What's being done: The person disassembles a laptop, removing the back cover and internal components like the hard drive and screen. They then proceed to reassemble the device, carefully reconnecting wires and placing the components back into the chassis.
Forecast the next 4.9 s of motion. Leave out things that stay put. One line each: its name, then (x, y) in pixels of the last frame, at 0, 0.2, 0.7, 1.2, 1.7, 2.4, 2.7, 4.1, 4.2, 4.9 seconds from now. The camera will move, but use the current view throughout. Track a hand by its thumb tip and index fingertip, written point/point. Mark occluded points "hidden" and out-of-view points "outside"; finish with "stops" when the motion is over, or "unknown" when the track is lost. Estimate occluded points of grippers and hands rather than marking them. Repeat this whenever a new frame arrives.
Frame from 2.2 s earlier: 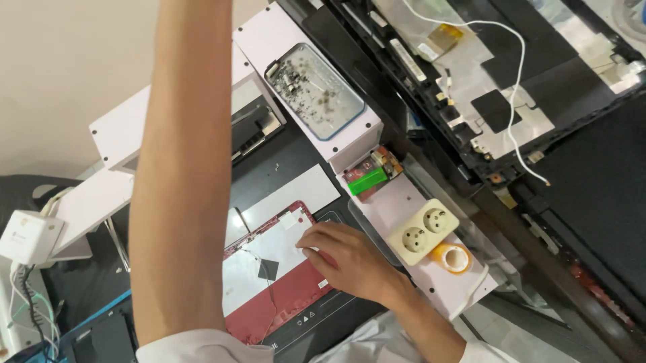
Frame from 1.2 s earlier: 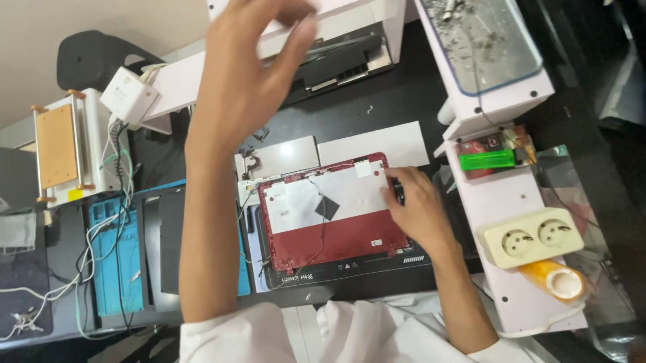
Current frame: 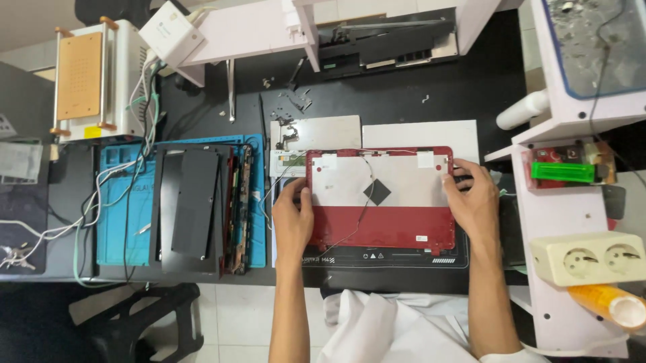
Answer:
red laptop screen back cover: (380, 199) (380, 197) (384, 193) (390, 190) (384, 186) (380, 184) (377, 184) (385, 188) (385, 186) (378, 179)
silver touchpad module with green circuit board: (290, 161) (290, 161) (290, 161) (290, 161) (294, 159) (289, 156) (271, 152) (184, 198) stops
left hand: (302, 189)/(301, 181) (276, 198)/(280, 189) (291, 196)/(287, 186) (300, 183)/(297, 178) (293, 169)/(284, 159) (270, 151)/(272, 155) (243, 155)/(245, 157) (309, 172)/(309, 170) (309, 171)/(309, 168) (304, 162)/(303, 158)
right hand: (446, 177)/(456, 161) (449, 180)/(464, 162) (468, 185)/(471, 158) (452, 167)/(465, 149) (437, 164)/(450, 140) (408, 172)/(417, 144) (401, 167)/(409, 138) (448, 150)/(447, 133) (449, 152)/(445, 134) (440, 148)/(436, 129)

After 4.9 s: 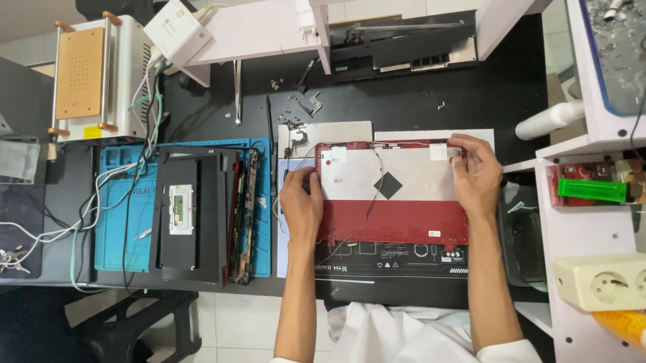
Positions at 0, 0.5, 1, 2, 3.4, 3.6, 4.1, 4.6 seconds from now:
red laptop screen back cover: (391, 193) (395, 191) (394, 186) (392, 174) (388, 170) stops
thin webcam cable: (382, 175) (382, 175) (382, 175) (382, 175) (394, 178) (391, 177) (401, 162) (407, 154)
left hand: (313, 174)/(312, 169) (321, 172)/(317, 165) (320, 168)/(316, 162) (365, 168)/(353, 162) (360, 133)/(364, 123) (362, 135)/(365, 125) (366, 142)/(371, 130) (362, 143)/(367, 129)
right hand: (456, 161)/(452, 141) (463, 161)/(456, 141) (461, 154)/(450, 137) (457, 143)/(460, 126) (388, 131)/(394, 128) (389, 131)/(393, 129) stops

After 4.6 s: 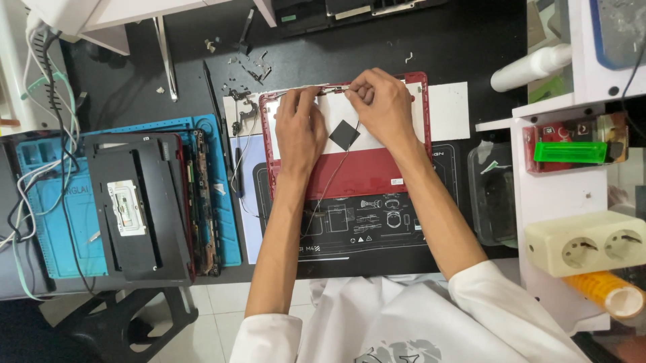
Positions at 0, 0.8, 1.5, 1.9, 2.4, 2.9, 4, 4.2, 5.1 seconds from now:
thin webcam cable: (352, 138) (353, 133) (350, 135) (351, 132) (352, 123) (354, 117) (358, 117) (358, 121) (366, 146)
left hand: (313, 109)/(316, 92) (323, 114)/(329, 91) (325, 113)/(327, 90) (323, 112)/(330, 87) (321, 115)/(332, 88) (323, 113)/(337, 86) (322, 112)/(343, 85) (322, 111)/(343, 86) (336, 115)/(343, 84)
right hand: (349, 92)/(352, 90) (346, 92)/(351, 90) (339, 87)/(351, 89) (346, 92)/(349, 89) (355, 96)/(355, 87) (357, 90)/(355, 85) (363, 95)/(368, 95) (364, 96)/(365, 92) (365, 89)/(372, 89)

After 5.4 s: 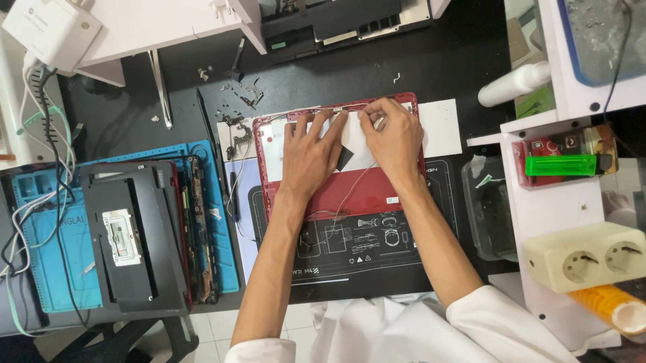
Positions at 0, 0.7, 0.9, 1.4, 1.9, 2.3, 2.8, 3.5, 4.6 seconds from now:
thin webcam cable: (365, 170) (360, 171) (364, 167) (363, 169) (362, 164) (371, 162) (370, 158) stops
left hand: (336, 140)/(342, 112) (349, 140)/(349, 112) (347, 140)/(348, 112) (347, 141)/(345, 112) (347, 143)/(347, 114) (346, 143)/(346, 113) (347, 143)/(351, 108) (345, 143)/(360, 109) (345, 143)/(360, 107)
right hand: (360, 114)/(367, 114) (359, 107)/(366, 112) (359, 106)/(366, 111) (358, 108)/(366, 112) (358, 106)/(368, 110) (365, 113)/(371, 112) (369, 112)/(374, 110) (371, 114)/(375, 112) (374, 109)/(379, 108)

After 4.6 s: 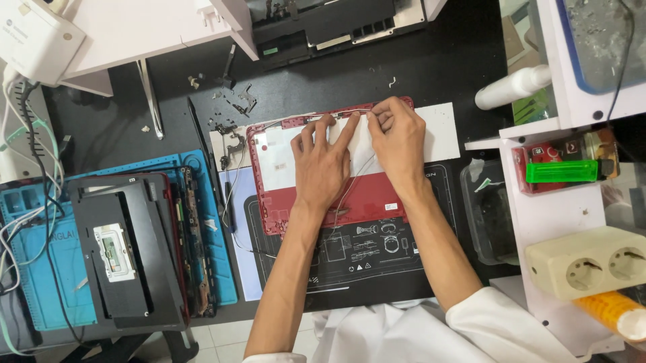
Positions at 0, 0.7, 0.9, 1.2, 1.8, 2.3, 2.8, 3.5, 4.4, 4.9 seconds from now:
thin webcam cable: (368, 160) (375, 157) (376, 155) (375, 155) (376, 153) (375, 153) (377, 155) (377, 147) (374, 147) (388, 152)
left hand: (342, 151)/(356, 114) (356, 145)/(362, 110) (357, 145)/(365, 110) (358, 145)/(366, 109) (358, 145)/(365, 109) (359, 145)/(361, 109) (358, 141)/(352, 107) (359, 144)/(369, 111) stops
right hand: (370, 115)/(376, 114) (380, 123)/(385, 122) (381, 121)/(386, 120) (382, 119)/(387, 118) (381, 117)/(387, 117) (382, 114)/(389, 114) (381, 121)/(387, 121) (383, 110)/(391, 111) (383, 104)/(392, 107) (395, 121)/(401, 119)

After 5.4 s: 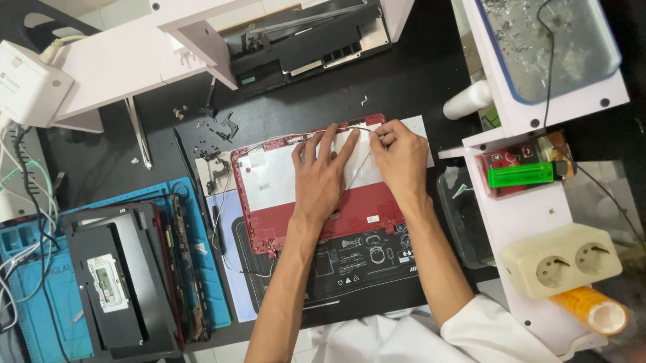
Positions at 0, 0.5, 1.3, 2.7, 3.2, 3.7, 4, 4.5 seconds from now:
thin webcam cable: (364, 161) (371, 155) (375, 162) (387, 160) (388, 160) (391, 165) stops
left hand: (334, 161)/(354, 131) (356, 159)/(363, 124) (362, 156)/(366, 121) (362, 151)/(373, 118) (363, 152)/(373, 119) (362, 152)/(373, 119) (364, 146)/(374, 112) (359, 146)/(372, 113)
right hand: (372, 133)/(379, 135) (374, 125)/(381, 128) (380, 134)/(385, 134) (387, 112)/(392, 109) (383, 108)/(387, 106) (386, 115)/(388, 113) stops

